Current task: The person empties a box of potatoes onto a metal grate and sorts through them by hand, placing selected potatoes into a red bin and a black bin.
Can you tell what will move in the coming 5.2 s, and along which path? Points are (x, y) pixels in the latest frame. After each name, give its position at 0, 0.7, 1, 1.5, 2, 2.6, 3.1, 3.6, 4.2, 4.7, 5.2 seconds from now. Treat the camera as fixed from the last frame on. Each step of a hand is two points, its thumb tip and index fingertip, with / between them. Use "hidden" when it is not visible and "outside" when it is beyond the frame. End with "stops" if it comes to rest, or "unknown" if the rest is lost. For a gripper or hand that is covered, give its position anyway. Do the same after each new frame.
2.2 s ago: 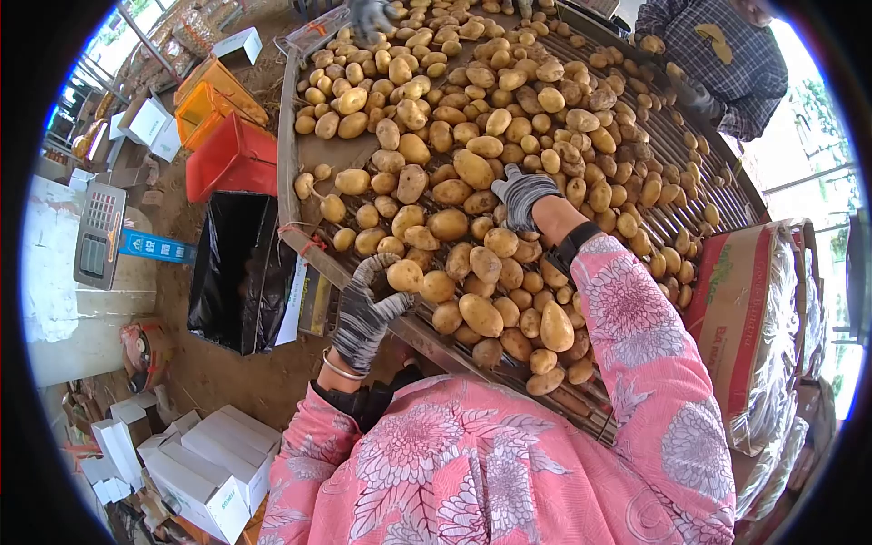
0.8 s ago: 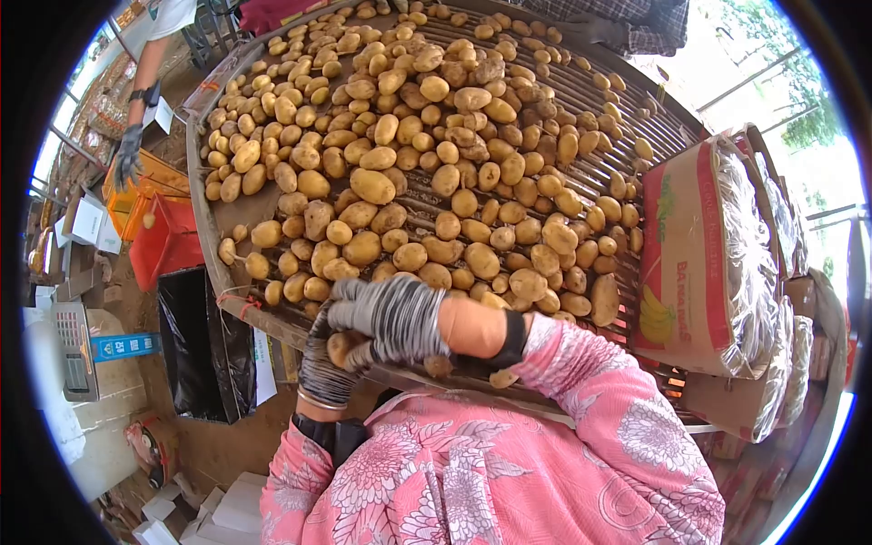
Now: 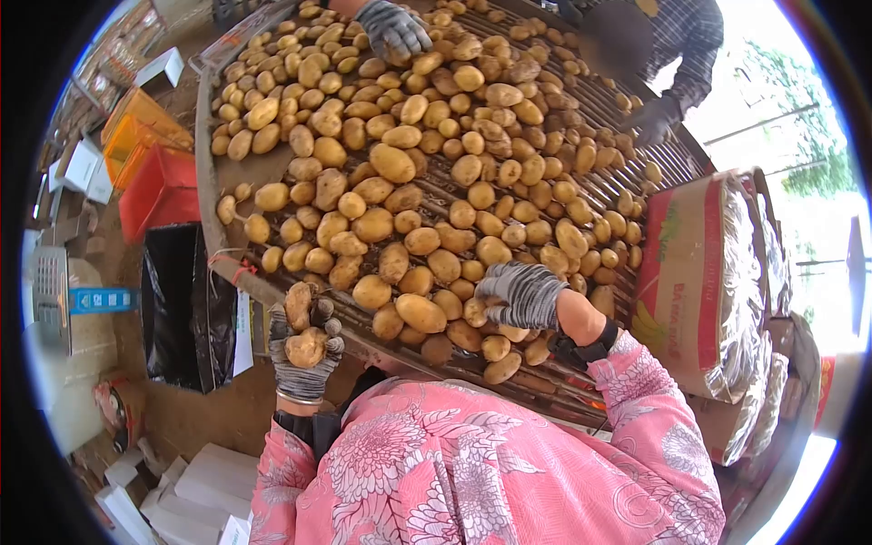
round yellow potato: (307, 347) (324, 334) (344, 326) (333, 329) (349, 334) (359, 334) (348, 330) (337, 364) (276, 502) outside hidden
oblong brown potato: (298, 305) (315, 291) (334, 283) (325, 287) (343, 280) (356, 284) (343, 280) (319, 313) (239, 484) outside hidden
oval yellow potato: (477, 311) (465, 241) (381, 293) (358, 289) (382, 293) (383, 296) (368, 288) (345, 313) (249, 478) outside hidden
rough muddy potato: hidden hidden hidden (458, 161) (456, 212) (414, 278) (395, 269) (372, 283) (239, 459) outside hidden
long knobbly potato: hidden hidden hidden hidden hidden hidden hidden (497, 165) (271, 455) outside hidden
left hand: (274, 309)/(309, 289) (294, 299)/(317, 271) (312, 287)/(340, 266) (289, 285)/(325, 267) (310, 286)/(354, 258) (340, 286)/(374, 266) (321, 285)/(356, 265) (284, 321)/(330, 286) (244, 492)/(234, 445) outside (275, 473)/(277, 460)
right hand: (489, 306)/(480, 284) (470, 251)/(476, 231) (420, 260)/(421, 237) (462, 174)/(463, 146) (476, 219)/(451, 197) (429, 227)/(421, 206) (492, 134)/(490, 120) (510, 157)/(502, 145) (267, 458)/(249, 425) outside (291, 475)/(269, 450)

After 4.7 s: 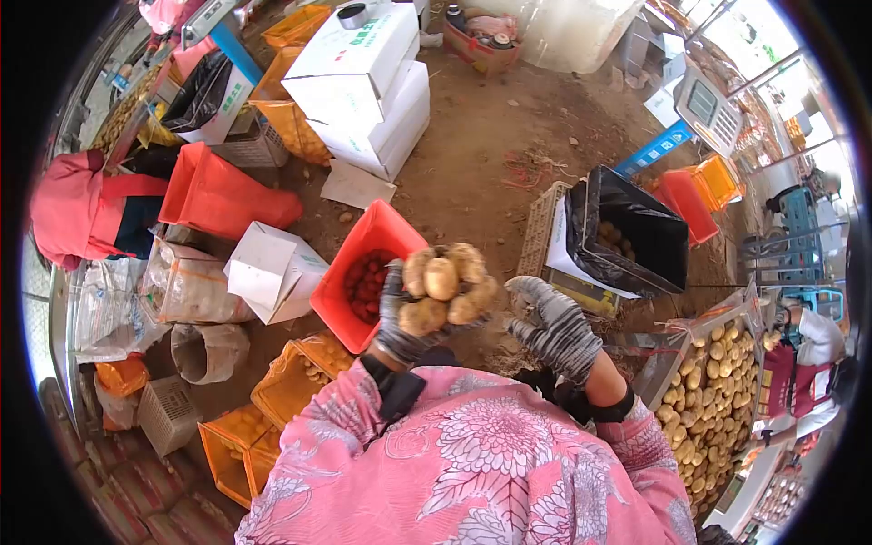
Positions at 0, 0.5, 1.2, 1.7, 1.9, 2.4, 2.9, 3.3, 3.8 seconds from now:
oval brown potato: hidden hidden (599, 416) (599, 416) (599, 416) (606, 417) (601, 393) (598, 394) (591, 408)
left hand: (416, 265)/(460, 281) (541, 311)/(544, 315) (654, 441)/(654, 440) (662, 441)/(659, 441) (679, 454)/(671, 455) (653, 464)/(664, 460) (674, 427)/(671, 430) (674, 431)/(671, 435) (672, 441)/(667, 446)
right hand: (507, 323)/(512, 285) (606, 386)/(621, 366) (607, 535)/(616, 531) (660, 509)/(663, 510) (657, 505)/(664, 503) (679, 477)/(679, 476) (661, 480)/(661, 476) (653, 489)/(655, 484) (659, 497)/(668, 489)

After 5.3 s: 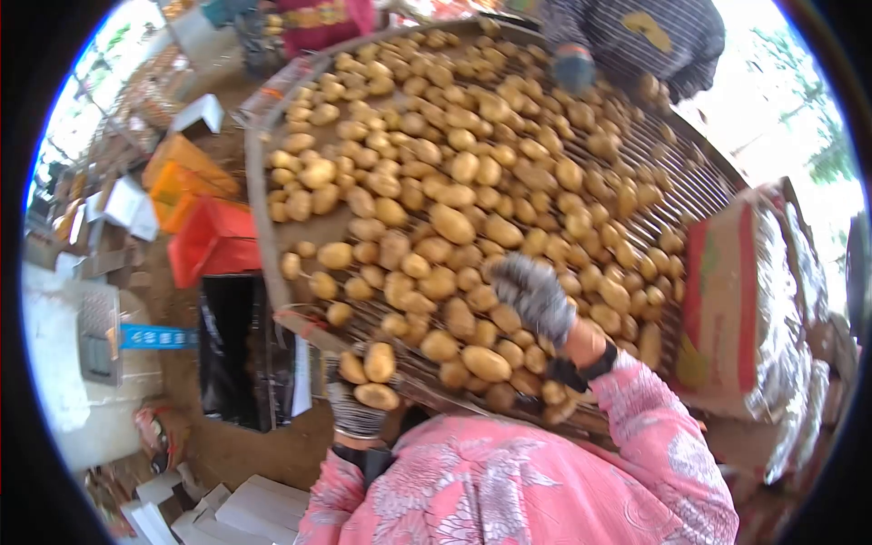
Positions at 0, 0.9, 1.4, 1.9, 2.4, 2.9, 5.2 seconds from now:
oval brown potato: (376, 396) (375, 407) (360, 425) (327, 437) (296, 447) (331, 386) hidden
small brown potato: (353, 368) (347, 382) (329, 404) (296, 419) (261, 439) (301, 387) hidden
oval yellow potato: (380, 362) (372, 374) (353, 395) (315, 408) (269, 423) (306, 365) hidden
left hand: (345, 360)/(363, 349) (323, 370)/(354, 357) (303, 399)/(335, 377) (275, 405)/(294, 389) (239, 426)/(260, 425) (277, 384)/(312, 351) outside
right hand: (493, 288)/(490, 271) (454, 263)/(442, 253) (335, 327)/(332, 311) (311, 284)/(315, 275) (314, 329)/(306, 300) (324, 381)/(315, 335) (431, 371)/(413, 352)

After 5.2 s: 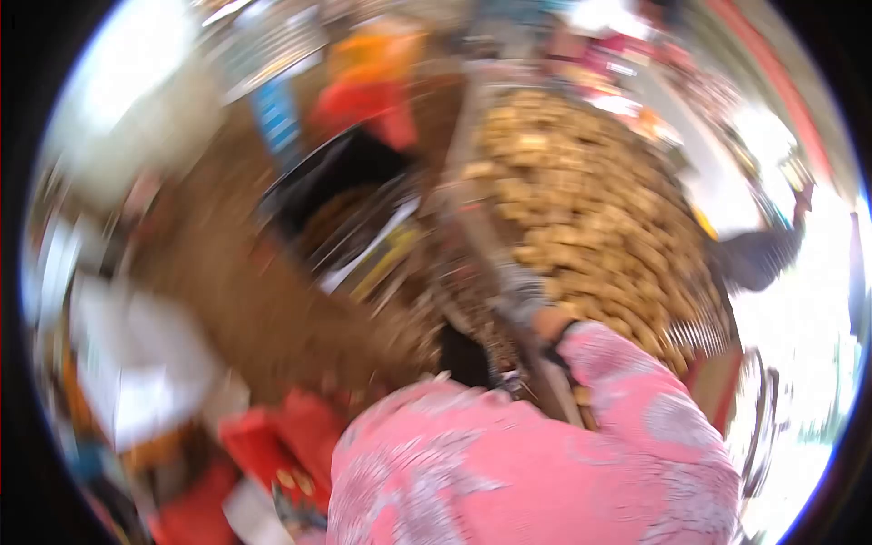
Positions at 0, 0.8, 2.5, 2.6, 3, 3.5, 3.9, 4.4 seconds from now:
left hand: (297, 465)/(291, 453) (534, 288)/(539, 264) unknown
right hand: (515, 311)/(515, 288) (624, 383)/(639, 362) unknown

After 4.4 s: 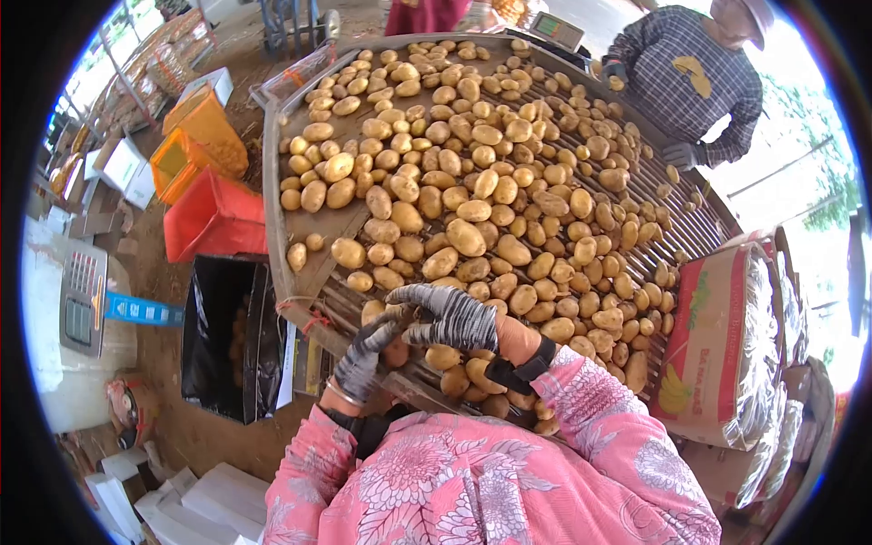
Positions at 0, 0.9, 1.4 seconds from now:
reddish brown potato: (395, 352) (358, 352) (365, 336)
left hand: (398, 347)/(394, 317) (335, 327)/(355, 328) (342, 308)/(360, 301)
right hand: (410, 333)/(397, 294) (382, 238)/(379, 226) (389, 238)/(389, 223)

